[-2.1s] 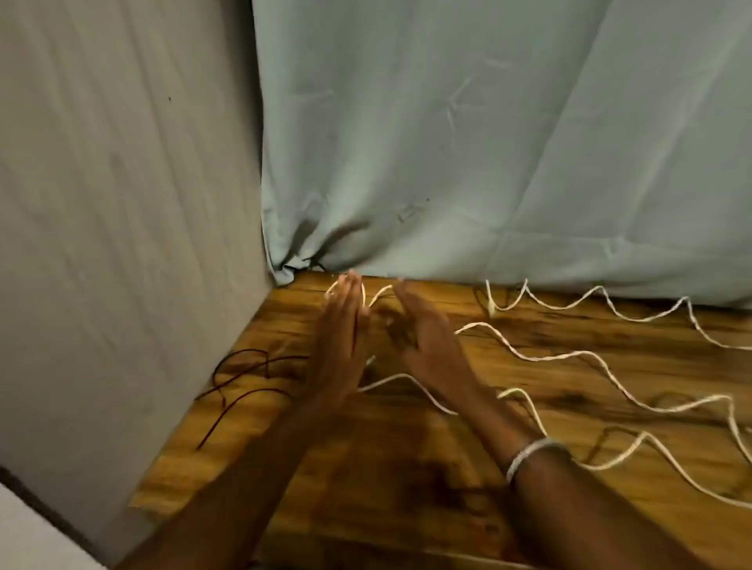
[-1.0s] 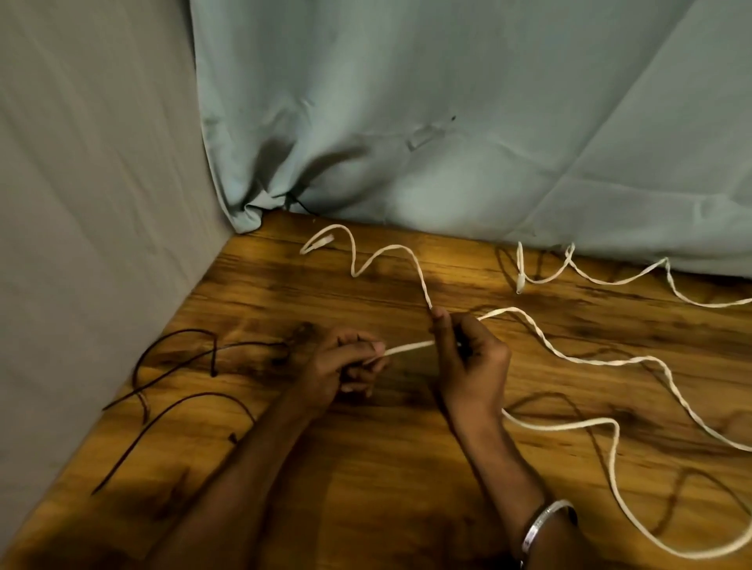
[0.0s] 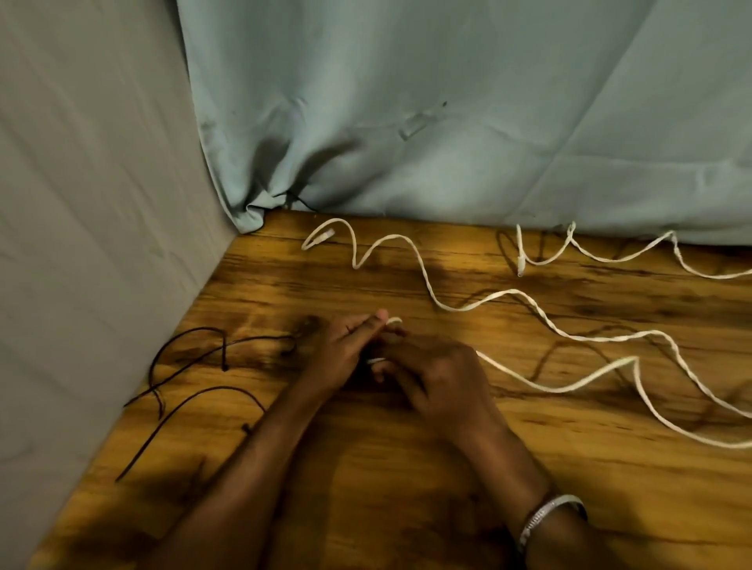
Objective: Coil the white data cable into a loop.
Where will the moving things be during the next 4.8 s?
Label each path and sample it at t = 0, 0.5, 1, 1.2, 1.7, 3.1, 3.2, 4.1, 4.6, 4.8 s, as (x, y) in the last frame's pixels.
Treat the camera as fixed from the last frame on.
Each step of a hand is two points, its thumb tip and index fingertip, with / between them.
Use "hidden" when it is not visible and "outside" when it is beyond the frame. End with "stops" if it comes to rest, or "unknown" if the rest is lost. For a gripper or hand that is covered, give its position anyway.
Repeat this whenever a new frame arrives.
white data cable: (395, 321) (393, 340) (405, 318) (396, 308) (373, 307) (390, 306) (391, 308) (362, 300) (395, 334) (392, 342)
left hand: (387, 310)/(405, 332) (396, 324)/(413, 338) (387, 310)/(406, 333) (374, 297)/(400, 318) (373, 302)/(387, 296) (384, 302)/(394, 322) (383, 304)/(399, 327) (375, 295)/(387, 286) (404, 319)/(406, 347) (403, 328)/(412, 346)
right hand: (383, 361)/(374, 350) (410, 328)/(416, 320) (418, 320)/(411, 307) (411, 323)/(405, 301) (385, 367)/(361, 347) (411, 303)/(408, 304) (409, 306)/(405, 307) (374, 361)/(354, 330) (400, 330)/(398, 326) (405, 323)/(406, 322)

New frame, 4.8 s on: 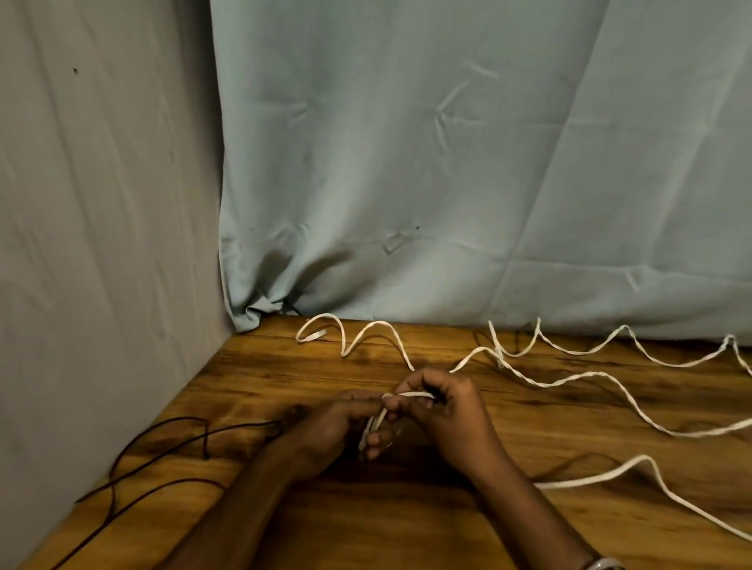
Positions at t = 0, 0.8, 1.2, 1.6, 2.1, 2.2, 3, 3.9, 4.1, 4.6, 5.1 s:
white data cable: (382, 411) (388, 375) (393, 379) (392, 379) (386, 376) (387, 376) (363, 363) (395, 441) (383, 419) (376, 399) (387, 396)
left hand: (393, 399)/(403, 421) (371, 358)/(374, 391) (382, 366)/(378, 403) (378, 366)/(381, 398) (373, 363)/(385, 396) (373, 362)/(393, 392) (374, 363)/(387, 362) (391, 376)/(386, 424) (382, 367)/(377, 399) (404, 395)/(407, 421) (395, 396)/(410, 379)
right hand: (394, 399)/(396, 396) (396, 378)/(376, 384) (395, 380)/(376, 388) (393, 384)/(379, 390) (397, 382)/(382, 387) (398, 379)/(381, 379) (368, 427)/(360, 394) (393, 386)/(381, 403) (390, 388)/(381, 378) (399, 387)/(390, 379) (405, 381)/(396, 378)

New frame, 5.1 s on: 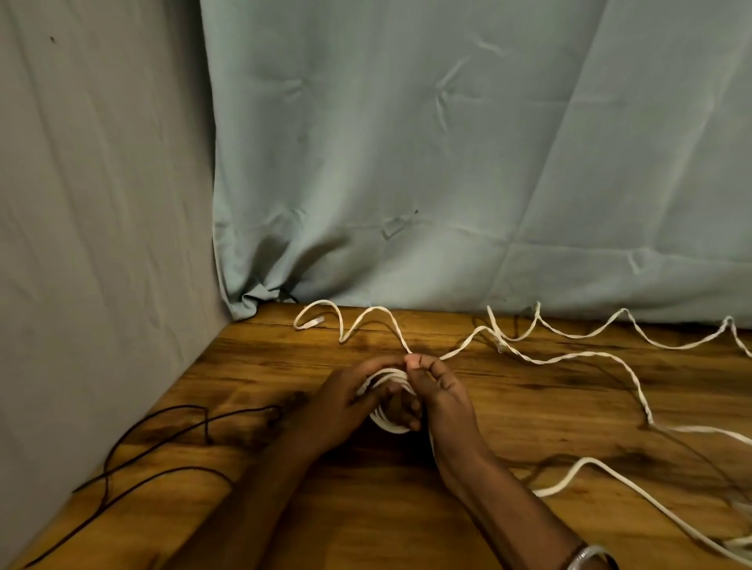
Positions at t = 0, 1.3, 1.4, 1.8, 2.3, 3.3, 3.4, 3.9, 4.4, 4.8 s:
white data cable: (388, 381) (393, 377) (378, 361) (328, 351) (373, 385) (389, 424) (402, 423) (353, 361) (367, 366) (393, 391)
left hand: (397, 381)/(411, 363) (387, 358)/(388, 394) (357, 341)/(364, 375) (313, 329)/(337, 353) (373, 361)/(384, 396) (394, 366)/(405, 384) (402, 369)/(399, 393) (331, 334)/(333, 356) (360, 342)/(364, 375) (392, 358)/(396, 405)
right hand: (406, 365)/(397, 363) (411, 355)/(400, 343) (394, 367)/(385, 351) (366, 428)/(339, 403) (379, 412)/(369, 402) (395, 376)/(385, 364) (408, 372)/(404, 360) (391, 400)/(375, 390) (381, 429)/(345, 407) (386, 421)/(373, 408)

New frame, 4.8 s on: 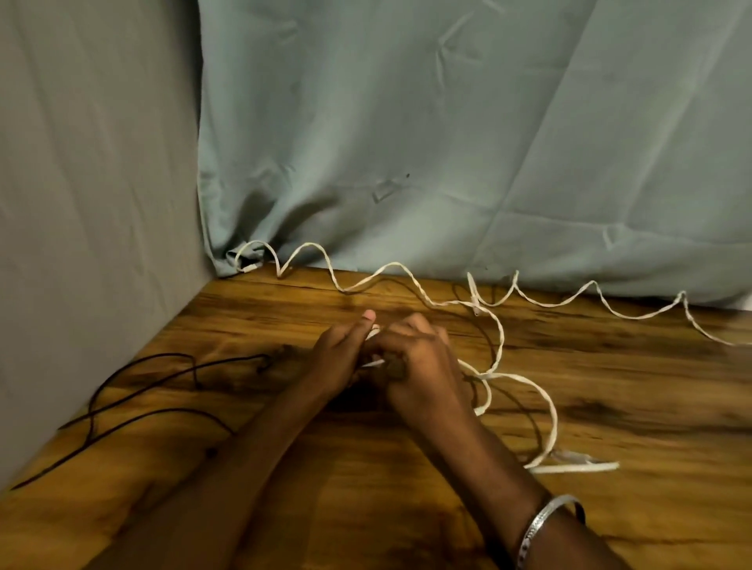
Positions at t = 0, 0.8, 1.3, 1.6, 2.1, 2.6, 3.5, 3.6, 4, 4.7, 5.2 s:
white data cable: (374, 341) (400, 372) (402, 365) (395, 354) (384, 340) (371, 326) (387, 348) (398, 350) (373, 329) (352, 307) (388, 340)
white twisted data cable: (421, 290) (415, 296) (392, 284) (392, 284) (392, 284) (395, 259) (409, 272) stops
left hand: (373, 311)/(375, 354) (410, 335)/(388, 374) (404, 322)/(398, 373) (402, 323)/(394, 359) (375, 300)/(379, 341) (356, 290)/(362, 328) (378, 297)/(374, 344) (383, 301)/(381, 345) (341, 285)/(360, 323) (319, 277)/(342, 298) (376, 313)/(381, 344)
right hand: (365, 368)/(354, 355) (488, 406)/(483, 413) (489, 343)/(481, 312) (455, 293)/(446, 275) (469, 348)/(456, 362) (473, 327)/(460, 339) (417, 318)/(402, 324) (430, 316)/(419, 325) (409, 345)/(399, 329) (349, 400)/(341, 372) (340, 397)/(336, 404)

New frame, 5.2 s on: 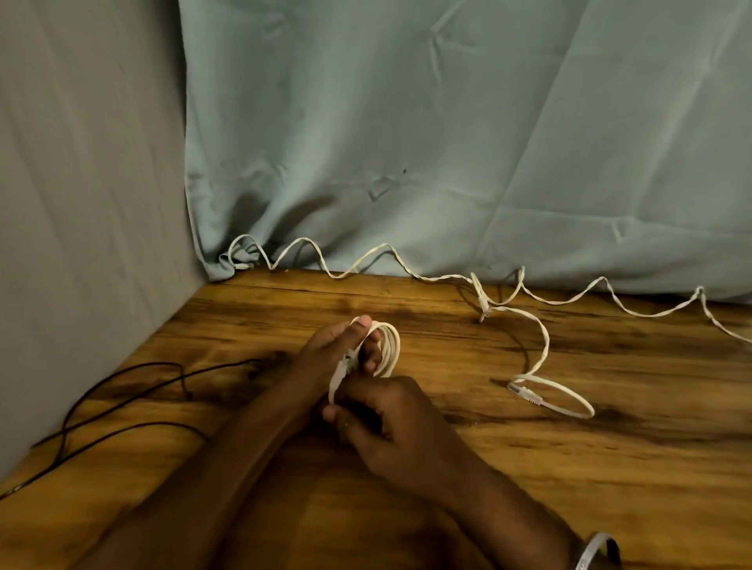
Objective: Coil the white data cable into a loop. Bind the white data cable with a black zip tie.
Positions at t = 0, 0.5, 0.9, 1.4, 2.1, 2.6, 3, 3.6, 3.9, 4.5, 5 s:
white data cable: (383, 346) (369, 372) (384, 380) (380, 381) (375, 400) (376, 380) (368, 391) (344, 387) (347, 386) (388, 342) (382, 343)
black zip tie: (106, 378) (106, 378) (106, 378) (106, 378) (106, 378) (106, 378) (106, 378) (164, 364) (177, 361) (252, 381) (321, 400)
left hand: (370, 316)/(376, 350) (388, 332)/(399, 377) (391, 322)/(392, 361) (394, 335)/(386, 370) (387, 326)/(386, 355) (378, 313)/(384, 345) (364, 320)/(368, 350) (154, 378)/(164, 351) (162, 361)/(158, 354) (307, 426)/(323, 427) (345, 402)/(325, 392)
right hand: (331, 409)/(326, 416) (384, 337)/(372, 344) (396, 336)/(394, 333) (392, 335)/(367, 337) (371, 361)/(355, 375) (383, 339)/(374, 363) (370, 335)/(371, 377) (362, 352)/(344, 382) (362, 350)/(349, 390) (388, 329)/(386, 330) (382, 328)/(377, 327)

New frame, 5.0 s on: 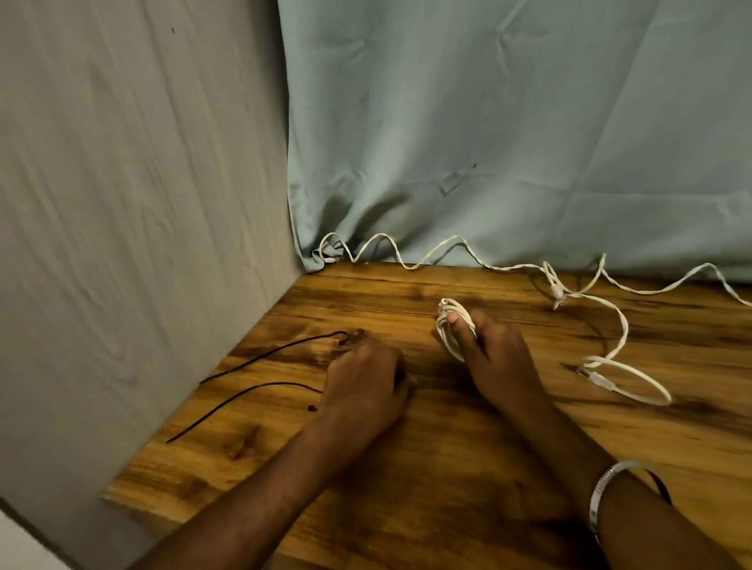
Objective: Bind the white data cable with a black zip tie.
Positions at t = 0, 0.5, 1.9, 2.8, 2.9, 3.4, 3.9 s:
white data cable: (454, 324) (500, 298) (490, 297) (479, 310) (481, 313) (466, 312) (435, 303)
black zip tie: (399, 374) (446, 317) (417, 313) (425, 298) (425, 300) (434, 314) (466, 296)
left hand: (421, 374)/(403, 365) (431, 325)/(449, 319) (404, 307)/(416, 322) (413, 300)/(422, 301) (414, 303)/(425, 304) (425, 316)/(430, 317) (436, 306)/(451, 313)
right hand: (453, 310)/(450, 311) (505, 290)/(495, 308) (499, 288)/(483, 297) (509, 290)/(497, 311) (509, 292)/(501, 314) (489, 290)/(467, 311) (436, 308)/(424, 318)

